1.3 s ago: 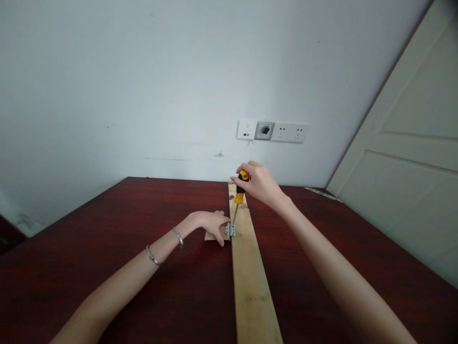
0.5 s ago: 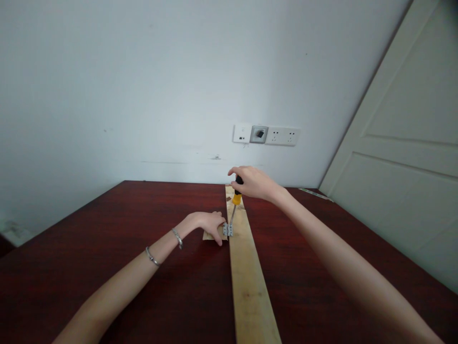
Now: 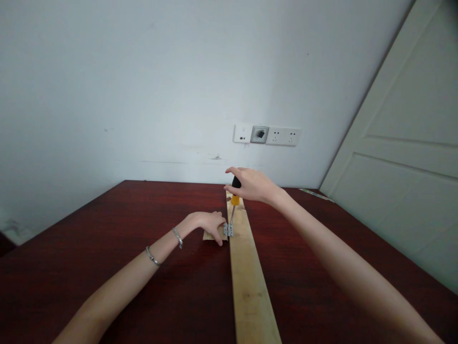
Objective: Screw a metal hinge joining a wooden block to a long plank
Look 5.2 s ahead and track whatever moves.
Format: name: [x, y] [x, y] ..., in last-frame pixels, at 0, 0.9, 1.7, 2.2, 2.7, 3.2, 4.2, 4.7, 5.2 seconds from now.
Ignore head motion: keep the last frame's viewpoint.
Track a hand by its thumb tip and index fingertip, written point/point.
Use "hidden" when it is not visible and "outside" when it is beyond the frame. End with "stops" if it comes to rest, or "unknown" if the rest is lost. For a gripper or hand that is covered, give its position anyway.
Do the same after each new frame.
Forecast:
left hand: [223, 248]/[225, 227] [223, 248]/[225, 228] [219, 247]/[228, 220] stops

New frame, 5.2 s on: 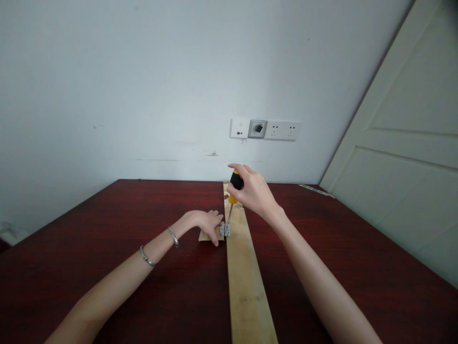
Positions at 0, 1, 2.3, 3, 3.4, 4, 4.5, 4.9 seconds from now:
yellow and black screwdriver: [233, 201] [247, 224] stops
left hand: [217, 249]/[223, 218] [217, 251]/[223, 217] [227, 228]/[228, 225] stops
right hand: [232, 184]/[228, 167] [237, 207]/[234, 200] [244, 192]/[243, 197] [250, 196]/[249, 200] stops

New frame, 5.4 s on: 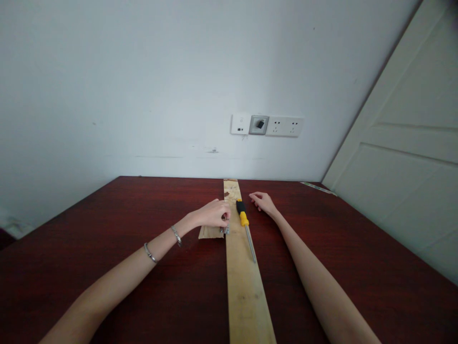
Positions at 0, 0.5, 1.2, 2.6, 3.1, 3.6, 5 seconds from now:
yellow and black screwdriver: [246, 225] [246, 225] [246, 225] [246, 225] [246, 225] [246, 225] [248, 205]
small metal screw: hidden [225, 219] [148, 208] hidden [137, 219] stops
left hand: [226, 222]/[225, 222] [224, 217]/[224, 217] [151, 203]/[148, 203] unknown

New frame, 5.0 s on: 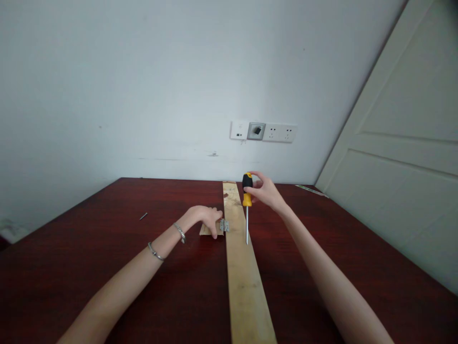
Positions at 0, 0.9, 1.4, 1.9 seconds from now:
yellow and black screwdriver: [247, 204] [232, 199] stops
right hand: [245, 190]/[246, 175] [233, 191]/[236, 168] stops

